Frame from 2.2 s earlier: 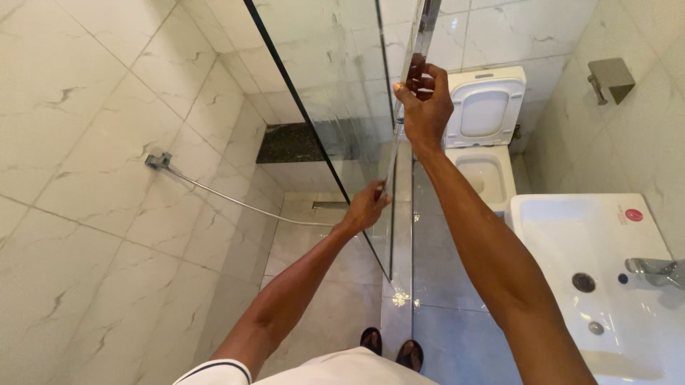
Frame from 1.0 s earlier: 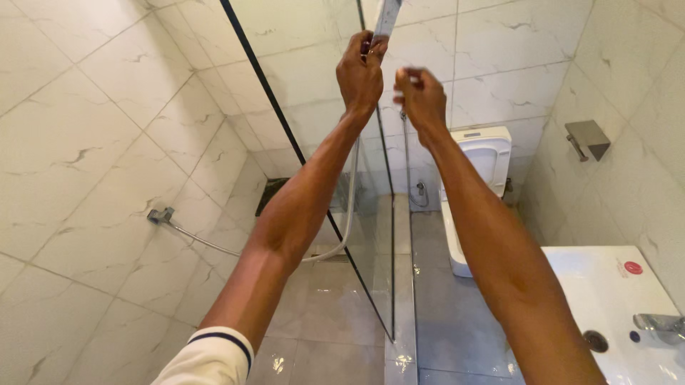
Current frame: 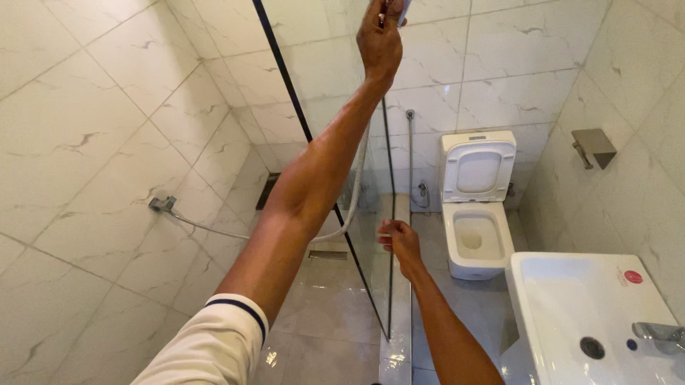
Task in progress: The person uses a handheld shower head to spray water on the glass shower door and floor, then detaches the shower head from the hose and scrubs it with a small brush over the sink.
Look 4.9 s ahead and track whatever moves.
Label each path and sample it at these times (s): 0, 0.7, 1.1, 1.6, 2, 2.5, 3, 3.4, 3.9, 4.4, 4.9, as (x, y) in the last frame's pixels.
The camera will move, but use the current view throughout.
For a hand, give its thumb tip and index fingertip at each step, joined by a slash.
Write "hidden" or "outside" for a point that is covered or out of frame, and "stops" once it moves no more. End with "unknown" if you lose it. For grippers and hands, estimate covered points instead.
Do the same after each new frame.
chrome handheld shower head: (402, 9) (395, 5) (411, 20) (408, 57) (446, 104) (443, 151) (457, 170) (454, 170) (446, 161) (458, 177) (456, 173)
flexible metal shower hose: (326, 237) (325, 238) (327, 243) (323, 267) (327, 276) (283, 269) (293, 269) stops
left hand: (395, 1)/outside outside (407, 10)/(405, 11) (405, 64)/(394, 55) (415, 126)/(413, 120) (395, 188)/(388, 175) (376, 231)/(373, 220) stops
right hand: (386, 221)/(383, 224) (395, 231)/(393, 232) (394, 231)/(391, 235) (417, 163)/(416, 163) (427, 117)/(418, 131) (423, 157)/(418, 164) (446, 166)/(438, 170) (444, 167)/(436, 171) (432, 162)/(426, 168) (442, 174)/(437, 180) (442, 170)/(435, 179)

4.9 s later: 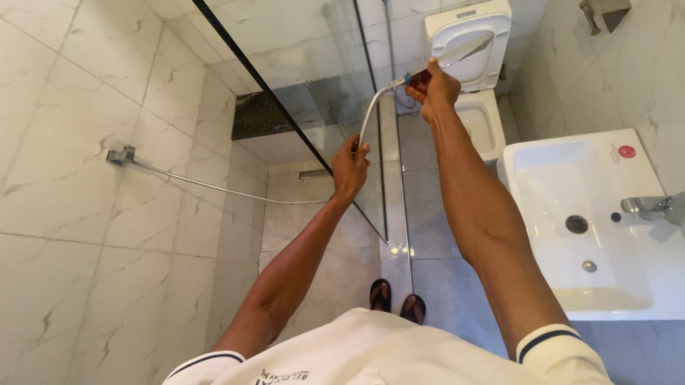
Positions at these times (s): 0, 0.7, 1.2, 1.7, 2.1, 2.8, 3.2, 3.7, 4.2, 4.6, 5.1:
chrome handheld shower head: (449, 59) (448, 55) (449, 59) (453, 58) (453, 58) (456, 61) (455, 62) (457, 68) (429, 89) (395, 90) (395, 177)
flexible metal shower hose: (281, 202) (282, 201) (282, 203) (283, 204) (283, 205) (283, 204) (283, 202) (283, 201) (266, 210) (257, 217) (256, 223)
left hand: (366, 143)/(360, 134) (367, 144)/(360, 135) (366, 142)/(360, 134) (367, 141)/(361, 132) (367, 141)/(361, 133) (369, 141)/(362, 133) (370, 145)/(366, 137) (373, 159)/(369, 152) (348, 193)/(349, 182) (342, 209)/(343, 199) (337, 258)/(340, 250)
right hand: (433, 58)/(425, 71) (429, 56)/(423, 69) (432, 59)/(425, 70) (434, 58)/(429, 69) (435, 58)/(428, 69) (438, 61)/(430, 73) (439, 62)/(431, 74) (440, 73)/(433, 84) (417, 102)/(410, 105) (378, 122)/(378, 113) (383, 193)/(385, 195)

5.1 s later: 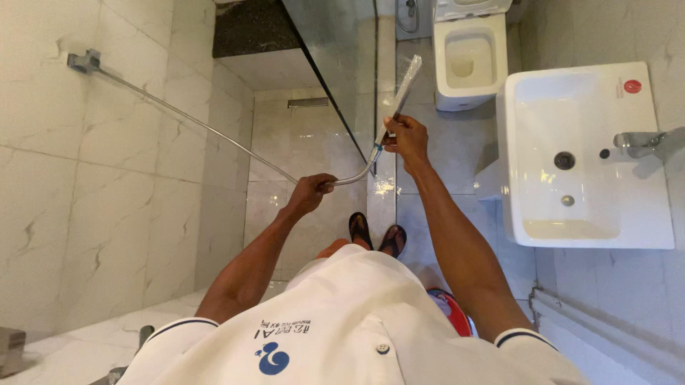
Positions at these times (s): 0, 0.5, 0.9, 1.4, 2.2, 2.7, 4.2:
chrome handheld shower head: (399, 101) (386, 114) (390, 125) (403, 104) (422, 11) (478, 2) outside
flexible metal shower hose: (244, 149) (248, 152) (256, 143) (250, 160) (261, 151) (268, 131) (268, 144)
left hand: (332, 188)/(335, 180) (340, 199)/(343, 191) (337, 201)/(344, 195) (340, 192)/(344, 184) (354, 109)/(351, 96) (357, 93)/(353, 80) (364, 92)/(359, 81)
right hand: (386, 118)/(387, 121) (381, 132)/(383, 132) (382, 142)/(386, 144) (392, 123)/(395, 123) outside/(439, 1) outside/(453, 1) outside/(458, 13)

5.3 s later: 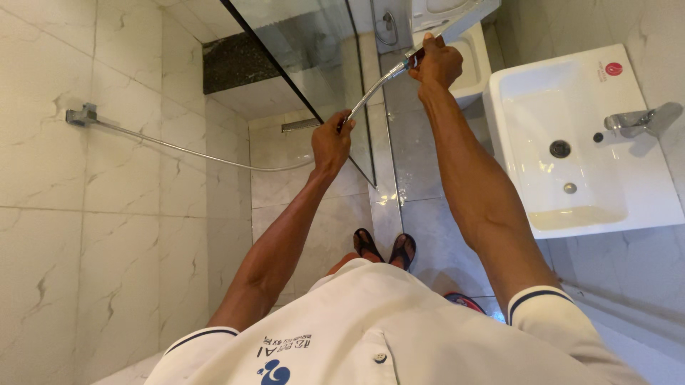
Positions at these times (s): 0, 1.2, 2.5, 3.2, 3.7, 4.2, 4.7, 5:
chrome handheld shower head: (454, 29) (456, 34) (469, 45) (477, 58) (474, 81) (476, 94) (479, 95) (475, 102)
flexible metal shower hose: (263, 169) (265, 163) (269, 155) (272, 162) (269, 165) (272, 170) (274, 166) (274, 173)
left hand: (353, 121)/(348, 111) (357, 121)/(353, 111) (364, 126)/(360, 117) (370, 132)/(365, 123) (374, 151)/(371, 142) (379, 160)/(376, 151) (382, 159)/(379, 150) (380, 167)/(377, 157)
right hand: (426, 35)/(426, 49) (432, 35)/(429, 50) (442, 47)/(439, 61) (450, 61)/(444, 75) (449, 85)/(444, 95) (450, 98)/(449, 106) (453, 98)/(451, 106) (450, 107)/(448, 115)

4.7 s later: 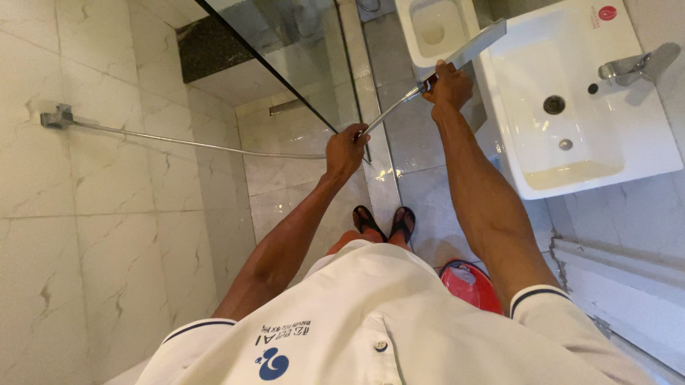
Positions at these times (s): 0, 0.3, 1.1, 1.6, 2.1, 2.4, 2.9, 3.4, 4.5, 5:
chrome handheld shower head: (464, 56) (461, 64) (415, 90) (398, 117) (417, 118) (425, 104) (432, 88) (443, 75) (454, 57) (455, 69)
flexible metal shower hose: (257, 154) (258, 162) (246, 172) (252, 170) (251, 175) (250, 169) (250, 162) (249, 163) (249, 155) (253, 158)
left hand: (368, 136)/(364, 126) (367, 144)/(364, 134) (354, 192)/(354, 181) (356, 207)/(359, 197) (358, 201)/(361, 193) (360, 191)/(360, 181) (360, 177)/(359, 167) (358, 161)/(356, 152) (362, 144)/(360, 134) (365, 154)/(365, 145)
right hand: (438, 62)/(436, 71) (435, 72)/(434, 81) (401, 109)/(401, 110) (389, 135)/(397, 140) (403, 134)/(408, 142) (409, 119)/(413, 127) (413, 103)/(416, 113) (420, 87)/(420, 94) (430, 70)/(431, 75) (430, 83)/(434, 88)

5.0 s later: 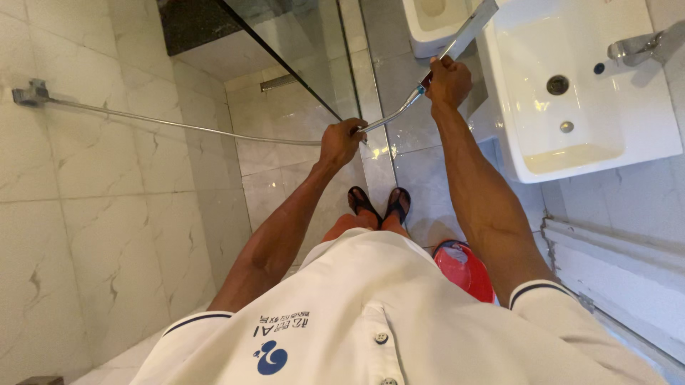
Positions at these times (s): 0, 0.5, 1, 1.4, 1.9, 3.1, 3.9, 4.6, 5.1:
chrome handheld shower head: (459, 43) (442, 58) (418, 90) (422, 103) (423, 98) outside outside outside outside
flexible metal shower hose: (246, 137) (249, 140) (253, 147) (252, 152) (247, 146) (244, 122) (249, 124) (242, 107) (251, 108)
left hand: (363, 134)/(363, 124) (368, 150)/(368, 140) (375, 176)/(378, 167) (374, 186)/(376, 175) (376, 183)/(378, 171) (389, 12)/outside outside outside outside
right hand: (433, 58)/(436, 64) (423, 78)/(427, 82) (409, 112)/(420, 112) (410, 122)/(420, 127) (413, 118)/(420, 122) outside outside outside outside

